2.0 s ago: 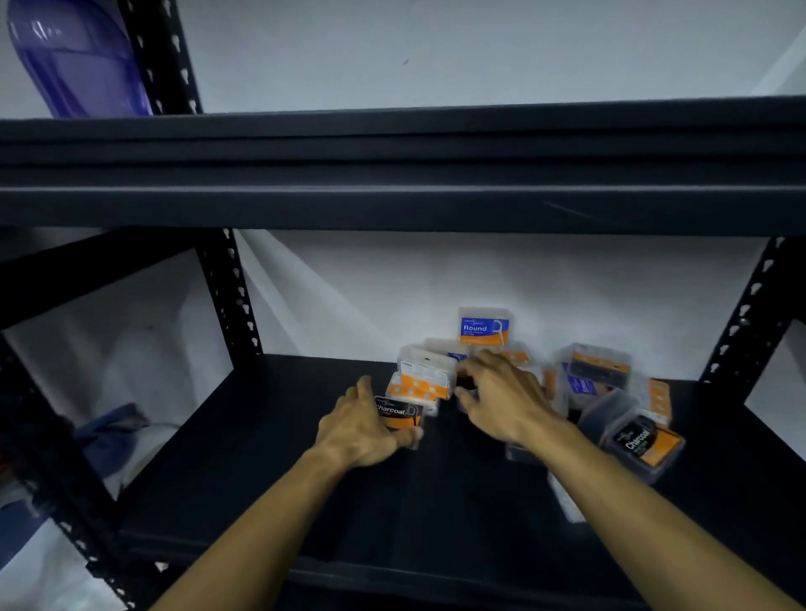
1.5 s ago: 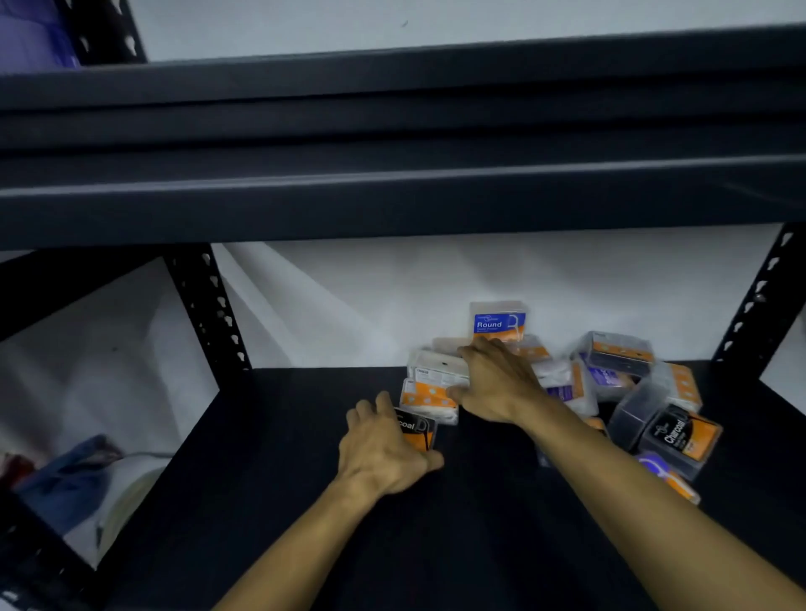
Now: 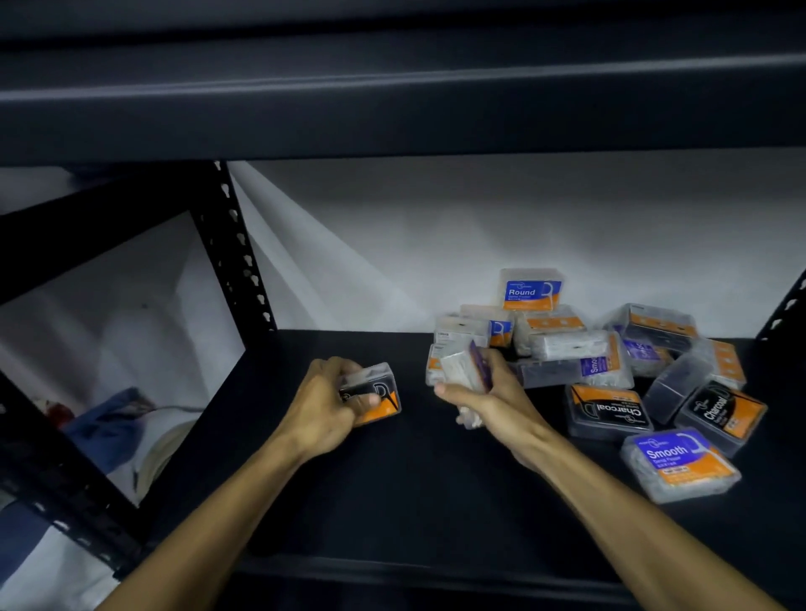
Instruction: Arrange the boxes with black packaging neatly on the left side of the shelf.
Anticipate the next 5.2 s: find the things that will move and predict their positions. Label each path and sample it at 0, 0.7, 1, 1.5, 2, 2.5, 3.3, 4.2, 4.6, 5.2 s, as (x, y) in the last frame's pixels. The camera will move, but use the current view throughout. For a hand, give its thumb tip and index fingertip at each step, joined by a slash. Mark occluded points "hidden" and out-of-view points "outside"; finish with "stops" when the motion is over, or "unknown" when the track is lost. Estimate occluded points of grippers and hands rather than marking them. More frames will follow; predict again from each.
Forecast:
black Charcoal floss box: (370, 393) (300, 425) (296, 431) (295, 437) (293, 439) (292, 442) (284, 441) stops
white and blue Round floss box: (466, 374) (492, 429) (516, 446) (513, 454) (512, 448) (512, 450) (530, 451) stops
black Charcoal floss box: (550, 372) (550, 372) (550, 372) (550, 372) (550, 372) (550, 372) (547, 371) (509, 355) (465, 348) (412, 327)
white and blue Smooth floss box: (569, 344) (569, 344) (569, 344) (569, 344) (569, 344) (569, 344) (569, 344) (581, 310) (544, 321) (511, 330)
left hand: (375, 398)/(364, 376) (303, 437)/(306, 407) (298, 443)/(301, 412) (295, 450)/(299, 417) (294, 454)/(297, 422) (308, 444)/(307, 391) (532, 391)/(527, 347) (490, 376)/(496, 328) (463, 378)/(472, 317) (408, 317)/(429, 316)
right hand: (432, 385)/(454, 351) (485, 439)/(484, 384) (503, 453)/(505, 397) (501, 468)/(503, 406) (502, 469)/(504, 408) (495, 463)/(500, 395) (614, 392)/(611, 367) (587, 341)/(603, 305) (545, 340)/(549, 307) (506, 362)/(503, 326)

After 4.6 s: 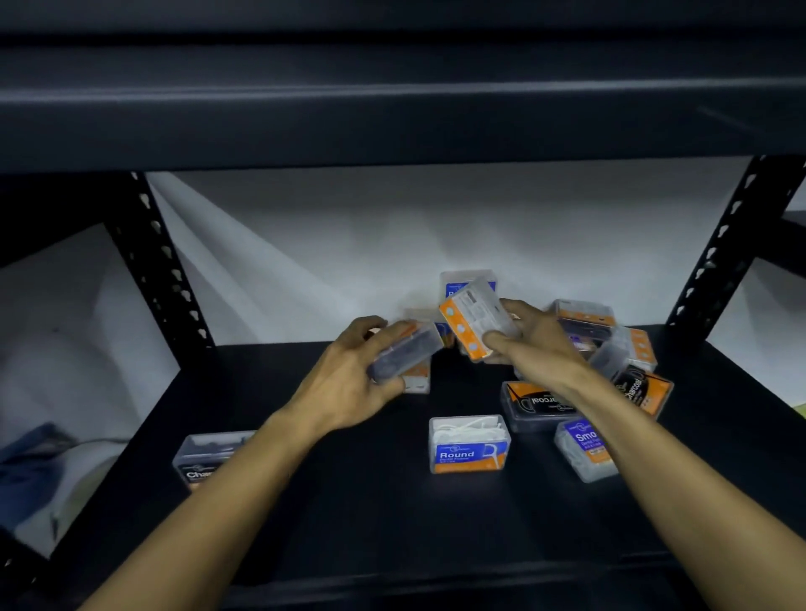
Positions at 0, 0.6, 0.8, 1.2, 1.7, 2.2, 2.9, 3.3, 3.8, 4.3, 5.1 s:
black Charcoal floss box: (405, 352) (346, 338) (345, 340) (354, 373) (344, 376) (327, 412) (326, 446) (329, 445) (309, 441) stops
white and blue Smooth floss box: (479, 320) (447, 332) (449, 323) (446, 345) (462, 340) (463, 349) (505, 373) (513, 373) (600, 353) (725, 427) (688, 446)
white and blue Smooth floss box: (588, 447) (588, 447) (588, 447) (588, 447) (588, 447) (588, 447) (588, 447) (588, 447) (588, 447) (628, 449) (642, 427)
left hand: (404, 382)/(410, 321) (342, 325)/(365, 322) (347, 345)/(363, 335) (384, 383)/(359, 355) (368, 365)/(363, 351) (331, 415)/(343, 374) (329, 452)/(352, 416) (330, 457)/(356, 411) (475, 399)/(469, 364) (624, 464)/(580, 414) (629, 463)/(629, 369)
right hand: (479, 338)/(483, 306) (443, 363)/(439, 328) (436, 367)/(441, 319) (422, 381)/(446, 308) (424, 377)/(456, 332) (444, 362)/(458, 307) (497, 385)/(490, 326) (506, 383)/(501, 326) (590, 367)/(593, 314) (731, 444)/(705, 385) (699, 454)/(659, 405)

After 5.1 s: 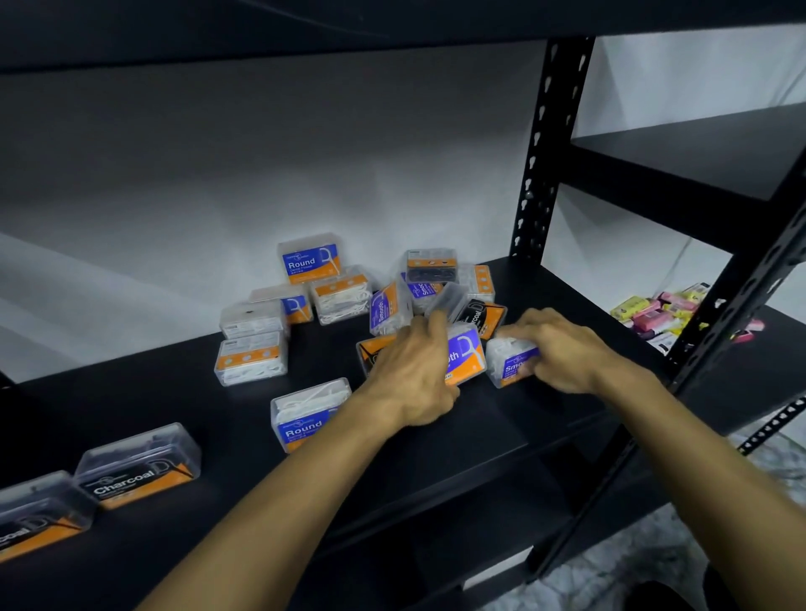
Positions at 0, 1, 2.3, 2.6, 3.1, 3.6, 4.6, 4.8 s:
white and blue Smooth floss box: (458, 355) (454, 371) (452, 364) (440, 368) stops
black Charcoal floss box: (375, 354) (375, 354) (375, 354) (375, 354) (397, 350) (374, 321) (316, 262) (264, 274)
black Charcoal floss box: (481, 317) (481, 317) (481, 317) (481, 317) (478, 321) (483, 320) (433, 243) (366, 268)
left hand: (461, 390)/(451, 304) (443, 388)/(440, 341) (464, 366)/(437, 326) (390, 330)/(377, 317) (390, 381)/(386, 345) (365, 351)/(362, 306) (358, 293)/(348, 278) (273, 259)/(283, 268)
right hand: (521, 365)/(488, 331) (516, 359)/(487, 321) (512, 364)/(488, 302) (517, 316)/(497, 255) (464, 313)/(484, 301) (449, 333)/(479, 317) (409, 252)/(428, 214) (337, 264)/(361, 240)

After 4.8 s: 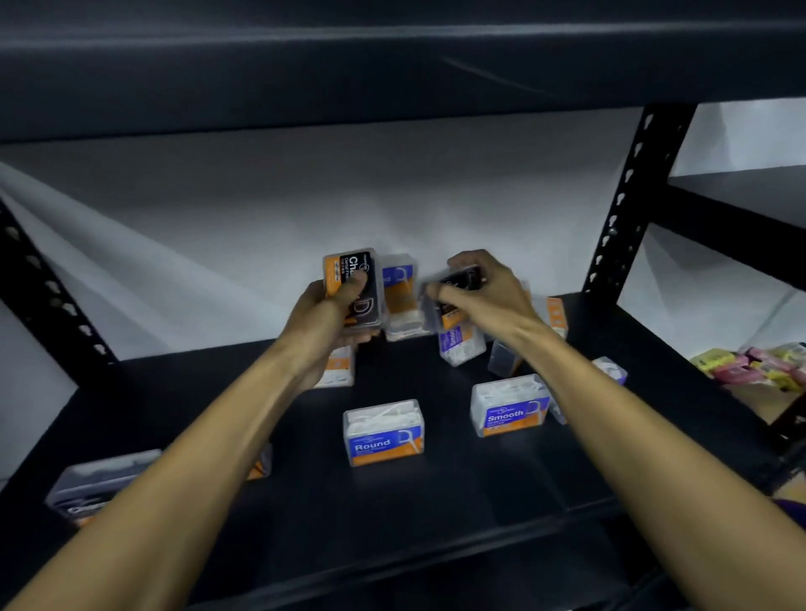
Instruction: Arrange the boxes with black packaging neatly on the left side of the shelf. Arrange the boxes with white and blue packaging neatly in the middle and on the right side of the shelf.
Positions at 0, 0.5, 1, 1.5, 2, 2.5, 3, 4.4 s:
black Charcoal floss box: (354, 290) (214, 316) (158, 341) (128, 395) (161, 416) (173, 415) (177, 414) (127, 414)
black Charcoal floss box: (453, 295) (312, 327) (253, 338) (200, 375) (206, 405) (204, 407) (203, 407) (219, 398)
white and blue Smooth floss box: (335, 367) (335, 367) (335, 367) (335, 367) hidden hidden hidden (316, 365)
left hand: (364, 277)/(369, 285) (203, 318)/(192, 307) (128, 335)/(130, 326) (86, 411)/(106, 374) (110, 426)/(142, 395) (112, 431)/(146, 397) (113, 433)/(148, 396) (278, 327)/(285, 310)
right hand: (425, 288)/(446, 265) (322, 307)/(331, 291) (280, 327)/(291, 305) (236, 369)/(227, 345) (239, 394)/(224, 368) (239, 395)/(220, 370) (239, 397)/(220, 372) (331, 385)/(329, 342)

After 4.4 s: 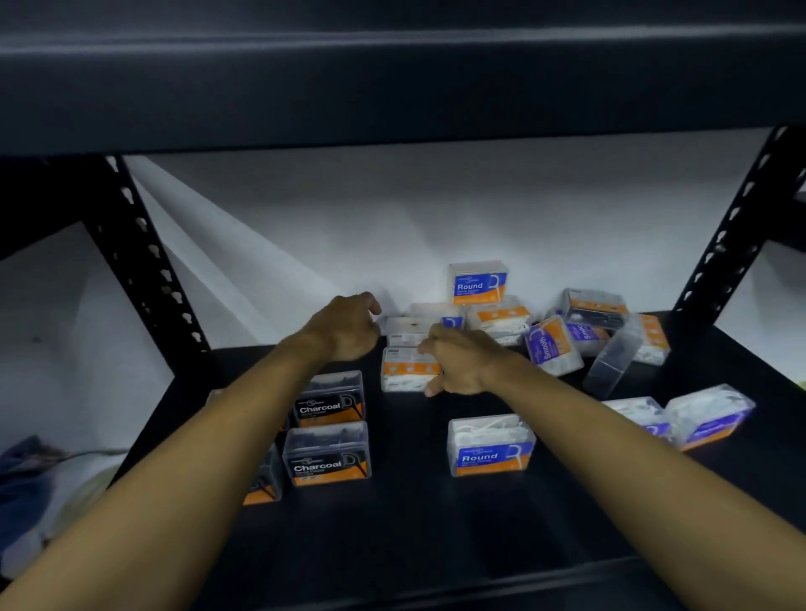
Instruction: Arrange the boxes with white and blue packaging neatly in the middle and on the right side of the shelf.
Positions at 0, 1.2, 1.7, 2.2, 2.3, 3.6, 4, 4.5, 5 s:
white and blue Round floss box: (408, 331) (409, 353) (406, 357) (413, 343) (423, 328) (495, 393) stops
white and blue Smooth floss box: (409, 369) (473, 365) (475, 364) (495, 331) (520, 326) (579, 391) (587, 391) stops
left hand: (374, 328)/(377, 311) (390, 376)/(393, 341) (394, 371)/(409, 332) (409, 370)/(403, 334) (414, 363)/(410, 317) (488, 394)/(487, 373) (493, 396)/(492, 376) (488, 395)/(487, 376) (488, 392)/(484, 369)
right hand: (425, 390)/(420, 347) (494, 344)/(482, 349) (471, 355)/(475, 347) (506, 335)/(491, 300) (532, 329)/(515, 298) (598, 395)/(569, 370) (604, 395)/(573, 371) (614, 394)/(578, 372) (619, 389)/(582, 369)

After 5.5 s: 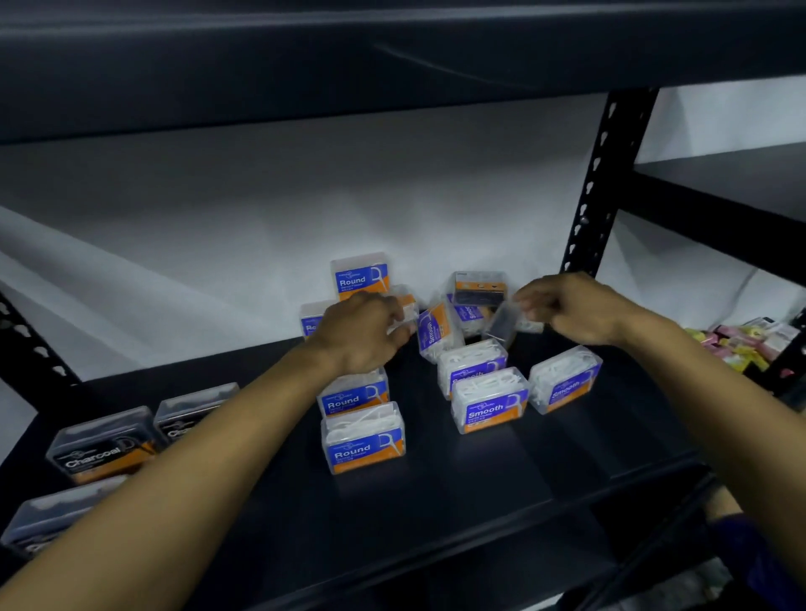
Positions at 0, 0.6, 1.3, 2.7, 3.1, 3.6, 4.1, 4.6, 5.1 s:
black Charcoal floss box: (502, 322) (510, 329) (511, 271) (405, 292) (428, 295) (427, 298) (422, 302) (421, 296) (401, 310)
white and blue Smooth floss box: (438, 329) (438, 329) (438, 329) (469, 289) (526, 282) (539, 292) (531, 311) (535, 341) (532, 343)
left hand: (414, 325)/(403, 315) (532, 327)/(499, 318) (504, 252)/(502, 277) (423, 328)/(396, 263) (443, 326)/(417, 266) (443, 329)/(417, 270) (436, 333)/(410, 274) (445, 305)/(423, 286) (396, 298)/(401, 305)
right hand: (542, 321)/(513, 302) (553, 343)/(552, 356) (544, 311)/(539, 317) (470, 279)/(478, 261) (533, 288)/(525, 281) (547, 289)/(532, 287) (545, 320)/(537, 287) (550, 351)/(533, 328) (550, 357)/(528, 328)

